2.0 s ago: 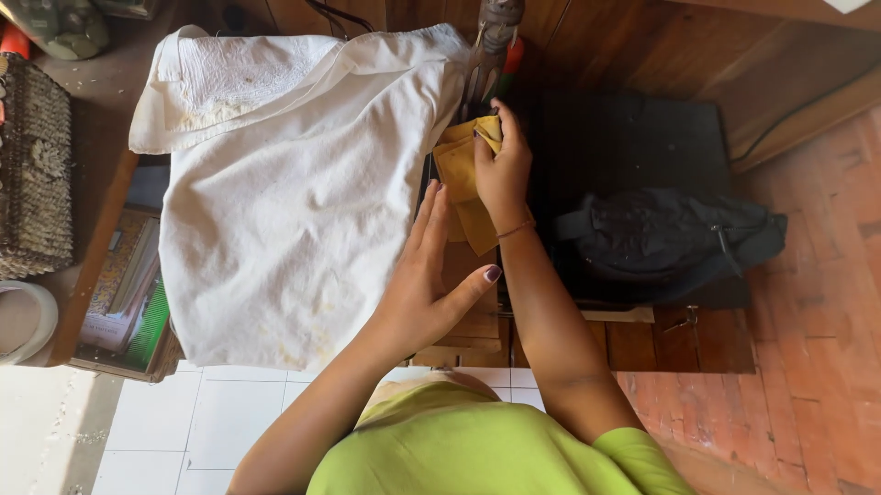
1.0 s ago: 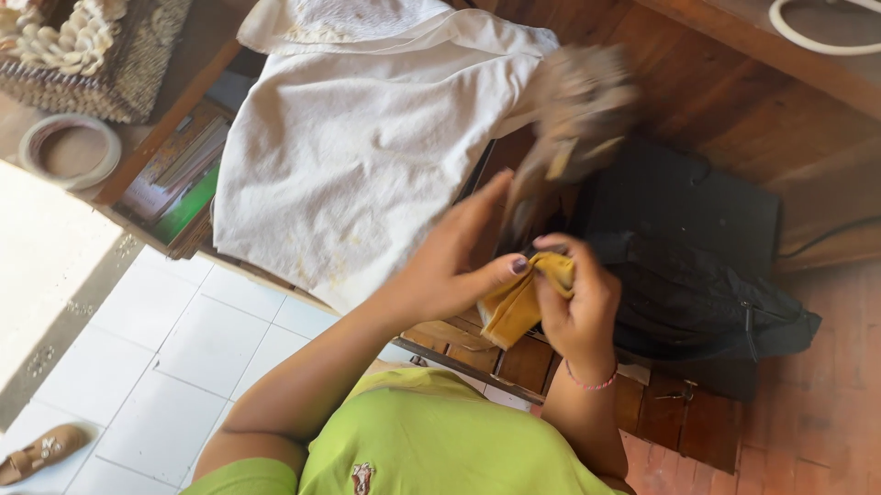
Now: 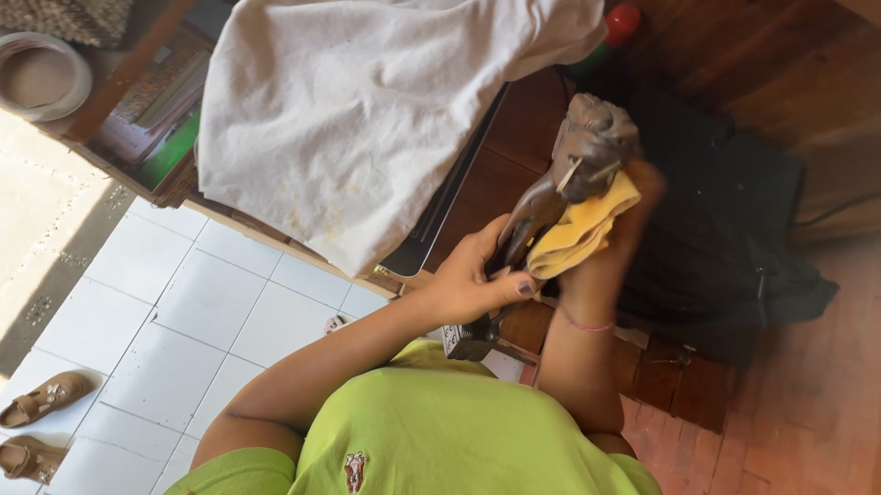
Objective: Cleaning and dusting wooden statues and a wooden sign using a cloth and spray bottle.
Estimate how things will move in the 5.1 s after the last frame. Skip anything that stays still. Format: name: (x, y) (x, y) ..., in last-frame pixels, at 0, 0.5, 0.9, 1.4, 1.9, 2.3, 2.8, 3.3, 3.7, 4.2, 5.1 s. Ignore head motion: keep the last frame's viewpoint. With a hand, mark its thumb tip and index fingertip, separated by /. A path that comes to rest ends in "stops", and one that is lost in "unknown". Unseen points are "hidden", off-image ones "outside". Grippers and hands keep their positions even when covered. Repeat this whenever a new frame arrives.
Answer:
yellow cloth: (581, 231) (537, 234) (549, 247) (568, 245) (601, 271) (602, 278) (450, 326) outside outside outside outside
slender wooden statue with carved head: (540, 213) (543, 228) (549, 238) (562, 236) (570, 246) (573, 248) (435, 275) outside outside outside hidden
left hand: (522, 271)/(538, 224) (541, 289)/(547, 229) (528, 279)/(547, 249) (514, 279)/(519, 283) (518, 280)/(530, 315) (521, 291)/(543, 332) (394, 336)/(423, 365) outside outside outside outside
right hand: (618, 196)/(621, 172) (564, 223)/(541, 206) (565, 216)/(553, 187) (595, 210)/(584, 184) (646, 236)/(579, 221) (623, 256)/(577, 226) (478, 276)/(411, 235) outside outside outside outside

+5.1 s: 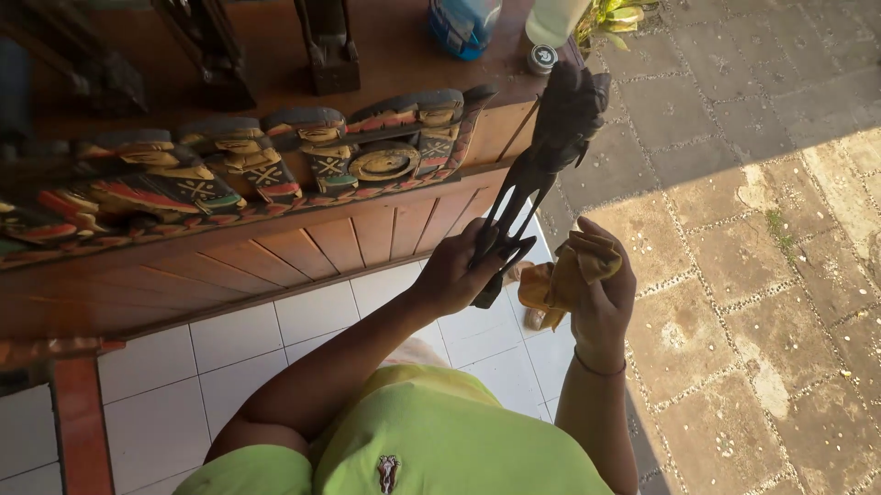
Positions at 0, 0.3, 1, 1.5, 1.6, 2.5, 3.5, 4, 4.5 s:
yellow cloth: (564, 275) (551, 209) (637, 29) (576, 19) (576, 16) outside (546, 29) (354, 175) (361, 178)
slender wooden statue with carved head: (533, 172) (549, 111) outside outside outside outside outside stops
spray bottle with blue liquid: (464, 25) (464, 25) (464, 25) outside outside (350, 144) (384, 225) (374, 274) (368, 261)
left hand: (504, 252)/(505, 235) (515, 214)/(512, 196) outside outside outside (427, 66)/(372, 42) (390, 211)/(365, 172) (376, 246)/(332, 189) (377, 229)/(364, 194)
right hand: (584, 258)/(584, 229) (536, 205)/(533, 175) (616, 28)/outside (557, 19)/outside (557, 16)/outside (497, 6)/outside (524, 37)/outside (351, 168)/(337, 158) (363, 176)/(343, 162)

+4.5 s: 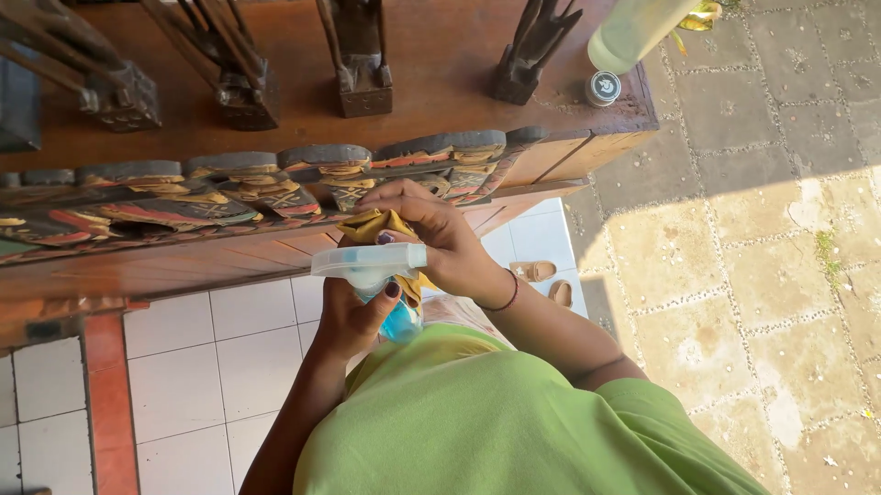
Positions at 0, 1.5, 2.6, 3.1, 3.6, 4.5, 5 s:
yellow cloth: (381, 231) (427, 196) (421, 203) (370, 224) (343, 231) (311, 234) (265, 256)
slender wooden statue with carved head: (534, 48) (544, 2) (557, 18) stops
spray bottle with blue liquid: (383, 286) (439, 244) (427, 256) (376, 282) (347, 289) (321, 290) (287, 315)
slender dark wooden statue: (361, 58) (361, 58) (361, 58) (361, 59) (380, 55) (401, 45) (401, 45)
left hand: (393, 288)/(384, 236) (456, 243)/(438, 206) (444, 253)/(433, 221) (398, 272)/(383, 230) (371, 280)/(356, 238) (344, 278)/(340, 253) (309, 298)/(302, 270)
right hand: (383, 239)/(363, 218) (530, 39)/(543, 16) (459, 83)/(472, 56) (356, 2)/outside outside (281, 66)/(277, 38) (243, 24)/outside

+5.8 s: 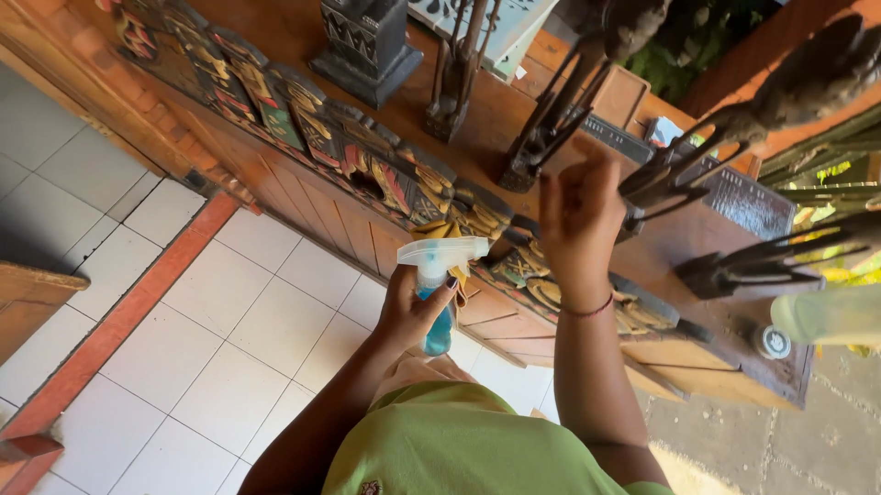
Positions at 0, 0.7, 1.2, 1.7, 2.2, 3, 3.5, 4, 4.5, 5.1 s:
yellow cloth: (443, 234) (262, 130) (233, 65) (251, 70) (234, 72) (260, 89) (252, 99) (255, 104) (265, 109) (298, 121)
spray bottle with blue liquid: (435, 286) (257, 178) (213, 105) (226, 106) (211, 108) (234, 123) (225, 132) (227, 137) (238, 144) (267, 151)
slender dark wooden statue: (553, 121) (553, 121) (553, 121) (553, 121) (553, 121) (553, 121) (553, 121) (553, 121) (553, 121) (522, 134)
slender dark wooden statue: (456, 76) (456, 76) (456, 76) (456, 76) (456, 76) (446, 75) (408, 48) (400, 39) stops
black statue with patterned square base: (366, 41) (366, 41) (371, 23) (351, 21) outside outside stops
left hand: (450, 280)/(448, 255) (270, 174)/(275, 155) (224, 106)/(240, 100) (235, 106)/(256, 106) (219, 108)/(237, 102) (241, 125)/(265, 112) (232, 134)/(253, 126) (236, 139)/(253, 137) (246, 148)/(261, 145) (275, 154)/(294, 146)
right hand: (548, 172)/(574, 149) (323, 78)/(328, 41) (371, 50)/outside (350, 51)/outside (329, 24)/outside (429, 46)/(434, 16) (398, 6)/(401, 1) outside outside (529, 120)/(564, 108)

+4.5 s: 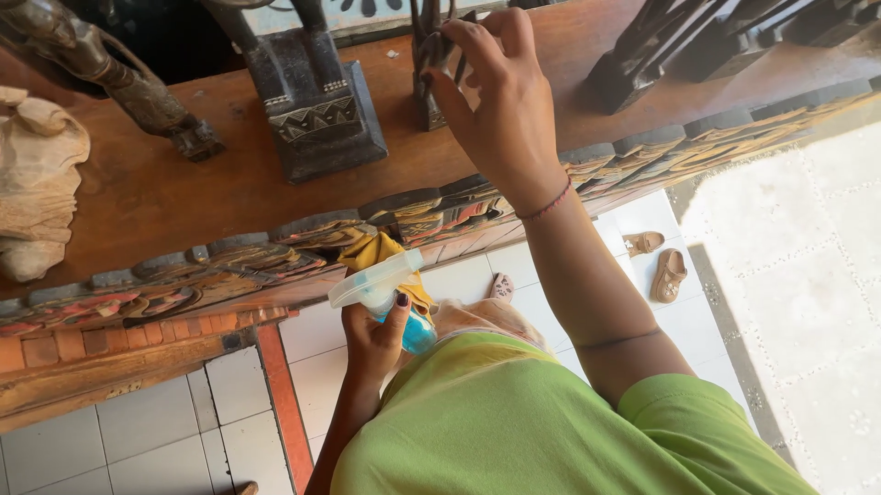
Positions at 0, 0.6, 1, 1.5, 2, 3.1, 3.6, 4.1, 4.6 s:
yellow cloth: (373, 253) (428, 235) (445, 229) (430, 236) (421, 242) (757, 293) outside outside outside
spray bottle with blue liquid: (391, 302) (437, 285) (452, 278) (439, 284) (430, 290) (752, 336) outside outside outside
slender dark wooden statue: (644, 55) (635, 54) (581, 48) (531, 48) (531, 48) hidden hidden hidden hidden
left hand: (405, 299)/(400, 283) (452, 281)/(444, 258) (469, 275)/(462, 251) (454, 281)/(445, 257) (446, 286)/(437, 261) (775, 339)/(763, 308) outside outside outside
right hand: (435, 71)/(452, 33) (649, 34)/outside (587, 26)/outside (524, 41)/outside (534, 58)/(587, 9) (771, 331)/(729, 323) outside/(837, 316) outside outside

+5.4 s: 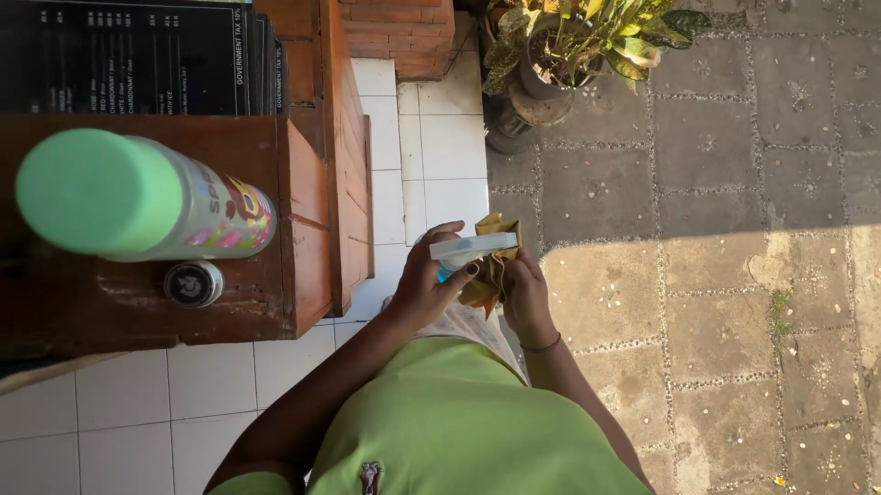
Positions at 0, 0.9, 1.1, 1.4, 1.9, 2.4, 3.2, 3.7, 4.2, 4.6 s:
yellow cloth: (493, 264) (481, 46) outside outside outside outside outside outside outside outside
spray bottle with blue liquid: (461, 258) (450, 31) outside outside outside outside outside outside outside outside
left hand: (476, 269)/(464, 242) (465, 30)/(451, 15) outside outside outside outside outside outside outside outside
right hand: (510, 259)/(502, 236) (481, 47)/(473, 37) outside outside outside outside outside outside outside outside

